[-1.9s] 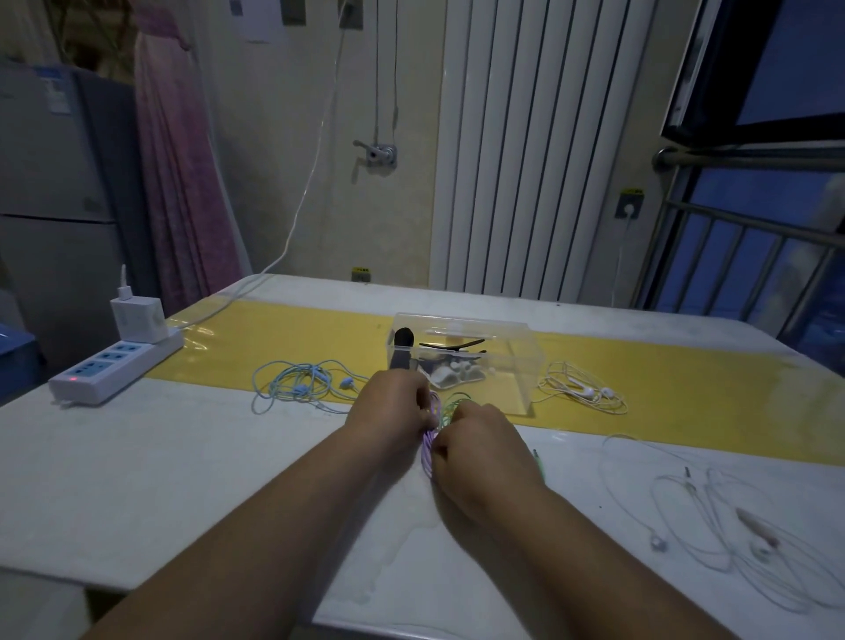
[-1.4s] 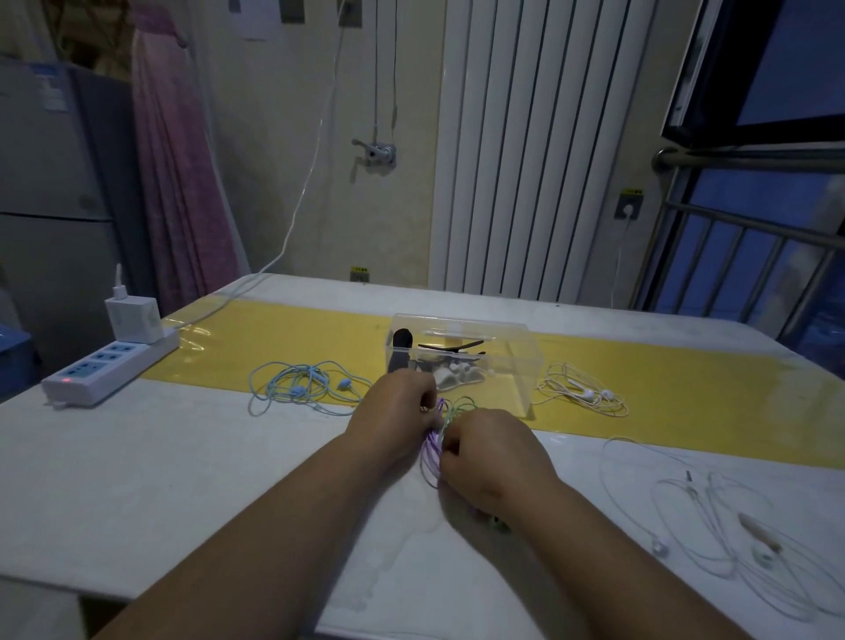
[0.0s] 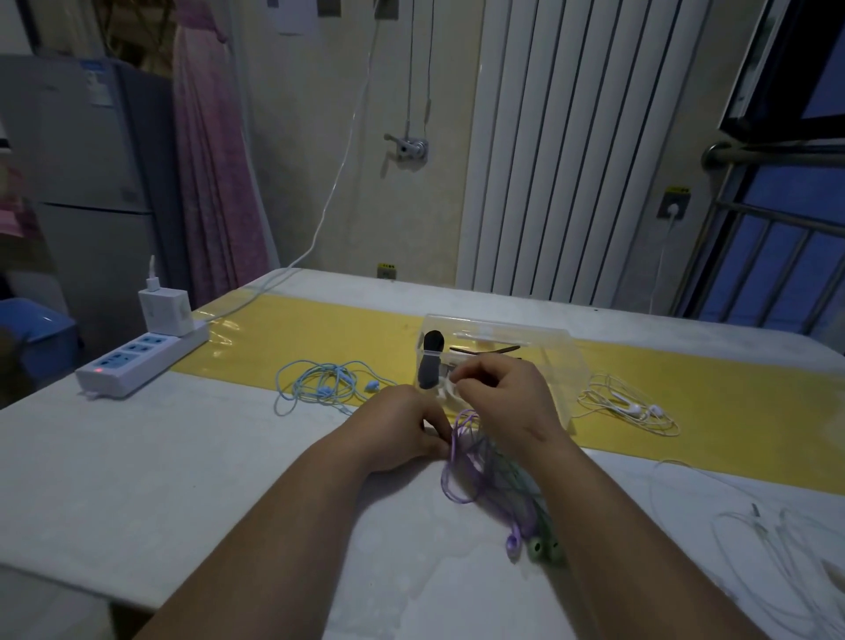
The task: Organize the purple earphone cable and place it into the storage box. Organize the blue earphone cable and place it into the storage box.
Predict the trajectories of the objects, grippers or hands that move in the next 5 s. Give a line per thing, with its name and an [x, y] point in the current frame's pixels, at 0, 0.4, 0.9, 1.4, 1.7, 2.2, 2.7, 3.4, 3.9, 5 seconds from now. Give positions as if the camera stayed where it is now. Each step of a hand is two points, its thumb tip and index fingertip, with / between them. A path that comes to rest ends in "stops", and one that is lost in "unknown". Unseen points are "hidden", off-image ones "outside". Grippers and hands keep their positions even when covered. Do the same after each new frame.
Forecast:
purple earphone cable: [470, 465] [437, 465] stops
blue earphone cable: [326, 385] [326, 385] [326, 385] [316, 377] [287, 377] [289, 362] [290, 357] [285, 360] [280, 365] [271, 381]
left hand: [450, 447]/[454, 438] [412, 427]/[421, 419] [324, 379]/[345, 351] [305, 367]/[315, 356] [303, 327]/[299, 358] [309, 331]/[324, 346] [268, 326]/[284, 337] [230, 316]/[251, 312] [236, 324]/[258, 323] [185, 333]/[204, 326]
right hand: [464, 386]/[449, 383] [464, 383]/[449, 380] [380, 384]/[356, 370] [369, 415]/[370, 417] [384, 359]/[378, 366] [337, 377]/[339, 358] [369, 338]/[390, 344] [395, 352]/[374, 330] [369, 335]/[358, 341] [400, 416]/[406, 416]

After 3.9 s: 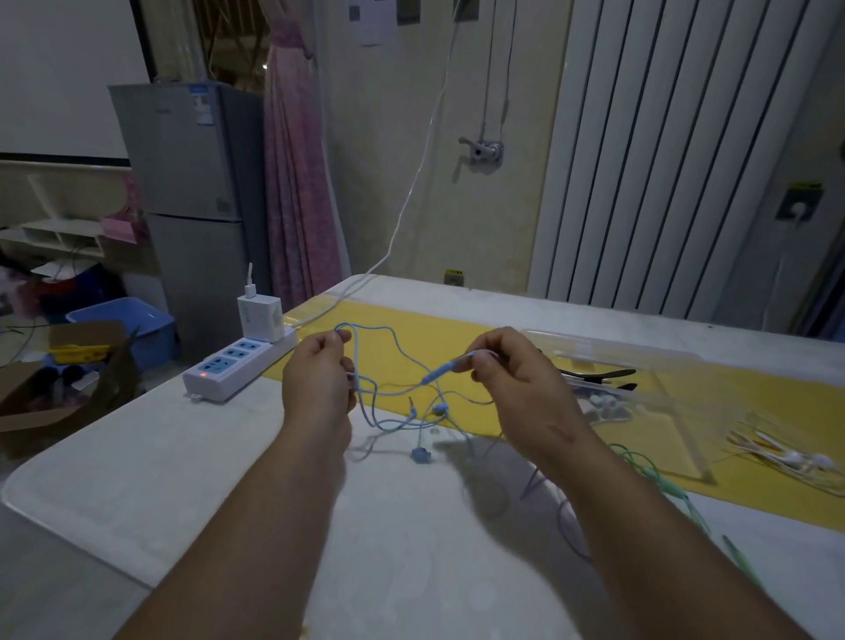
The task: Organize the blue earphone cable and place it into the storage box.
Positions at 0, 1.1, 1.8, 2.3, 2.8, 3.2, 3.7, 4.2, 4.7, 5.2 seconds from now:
blue earphone cable: [407, 396] [397, 414] [410, 386] [417, 403] [409, 396] [398, 388] [395, 389] [407, 397] [395, 385] [403, 387]
left hand: [330, 334]/[351, 335] [282, 342]/[300, 336] [331, 334]/[351, 337] [369, 348]/[386, 355] [348, 345]/[359, 346] [331, 353]/[334, 366] [332, 360]/[273, 354] [355, 357]/[357, 375] [357, 342]/[367, 334] [359, 376]/[366, 348]
right hand: [474, 354]/[463, 360] [504, 446]/[513, 448] [465, 351]/[455, 369] [464, 356]/[454, 373] [481, 346]/[482, 369] [515, 357]/[513, 343] [521, 356]/[511, 340] [513, 354]/[508, 357] [523, 359]/[521, 362] [519, 352]/[513, 361]

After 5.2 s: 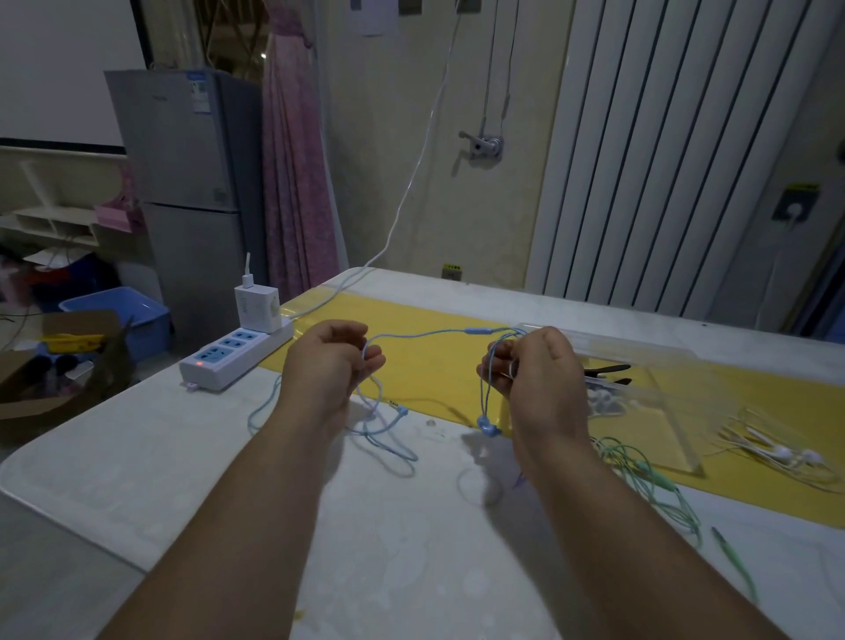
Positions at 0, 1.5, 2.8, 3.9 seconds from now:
blue earphone cable: [403, 372] [425, 411] [401, 408] [398, 390]
left hand: [356, 367]/[364, 339] [443, 393]/[445, 396] [411, 346]/[401, 335] [318, 306]/[332, 321]
right hand: [516, 345]/[511, 353] [447, 368]/[452, 381] [431, 383]/[449, 394] [456, 364]/[477, 410]

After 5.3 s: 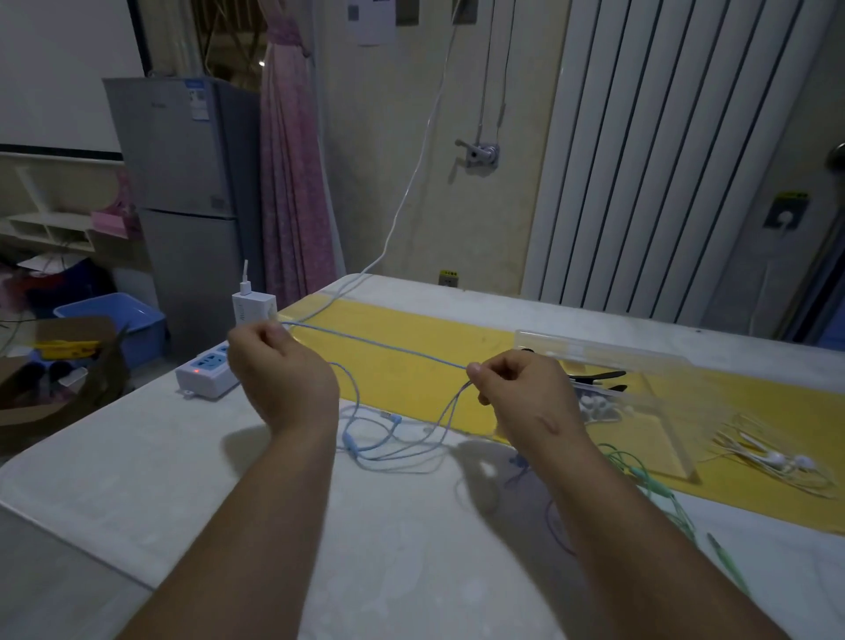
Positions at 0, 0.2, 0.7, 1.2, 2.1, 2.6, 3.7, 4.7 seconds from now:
blue earphone cable: [393, 414] [403, 415] [419, 409] [423, 405] [430, 412] [450, 389] [441, 392] [424, 392]
left hand: [264, 327]/[277, 328] [296, 341]/[304, 315] [350, 361]/[371, 306] [408, 340]/[408, 351] [396, 364]/[407, 367] [462, 411]/[440, 411] [432, 371]/[431, 384] [392, 341]/[404, 345]
right hand: [467, 358]/[473, 381] [474, 348]/[478, 371] [466, 357]/[471, 374] [452, 365]/[455, 379] [484, 340]/[478, 351] [479, 338]/[479, 346] [477, 337]/[476, 342] [463, 344]/[465, 352]

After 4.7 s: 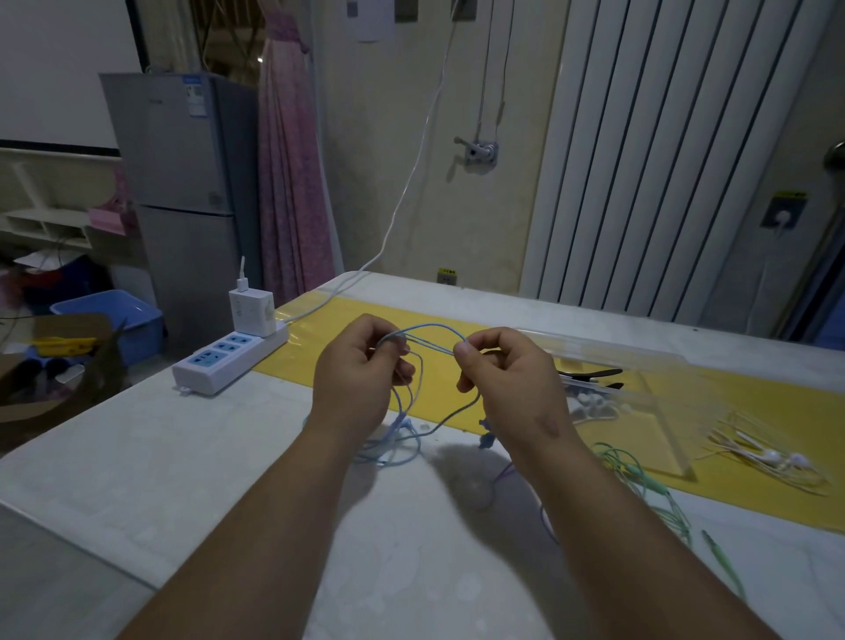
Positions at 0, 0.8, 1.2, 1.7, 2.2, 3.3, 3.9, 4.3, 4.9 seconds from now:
blue earphone cable: [420, 389] [435, 379] [434, 380] [428, 380] [430, 376] [430, 397] [410, 394] [420, 395] [416, 405]
left hand: [388, 338]/[401, 343] [407, 344]/[407, 355] [419, 341]/[390, 367] [378, 339]/[386, 331] [380, 339]/[385, 329] [430, 361]/[420, 374] [343, 307]/[347, 322] [366, 369]/[383, 324] [370, 326]/[375, 339]
right hand: [459, 341]/[462, 350] [480, 331]/[490, 354] [497, 332]/[496, 349] [497, 343]/[485, 351] [479, 355]/[471, 370] [462, 362]/[458, 377] [471, 354]/[474, 381] [462, 357]/[462, 378] [451, 373]/[451, 380]

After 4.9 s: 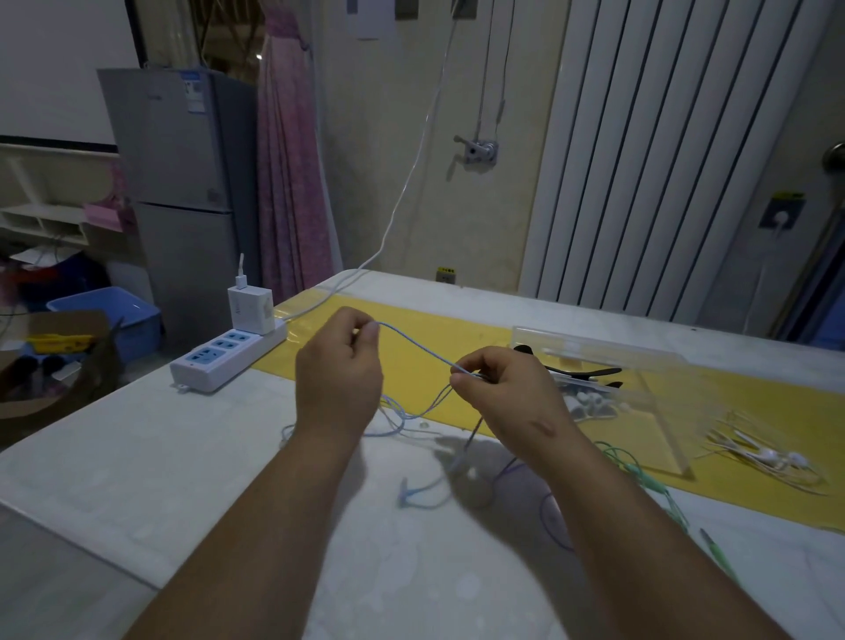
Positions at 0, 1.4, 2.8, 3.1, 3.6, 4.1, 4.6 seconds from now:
blue earphone cable: [416, 402] [417, 401] [426, 398] [428, 378] [405, 370] [424, 355] [434, 353]
left hand: [370, 324]/[375, 337] [382, 348]/[401, 345] [435, 414]/[451, 369] [425, 371]/[411, 380] [389, 326]/[374, 362] [410, 348]/[407, 356] [412, 348]/[413, 343]
right hand: [451, 371]/[450, 378] [466, 365]/[450, 377] [452, 361]/[435, 373] [478, 346]/[463, 336] [466, 350]/[471, 382] [568, 301]/[540, 325] [464, 350]/[465, 351]

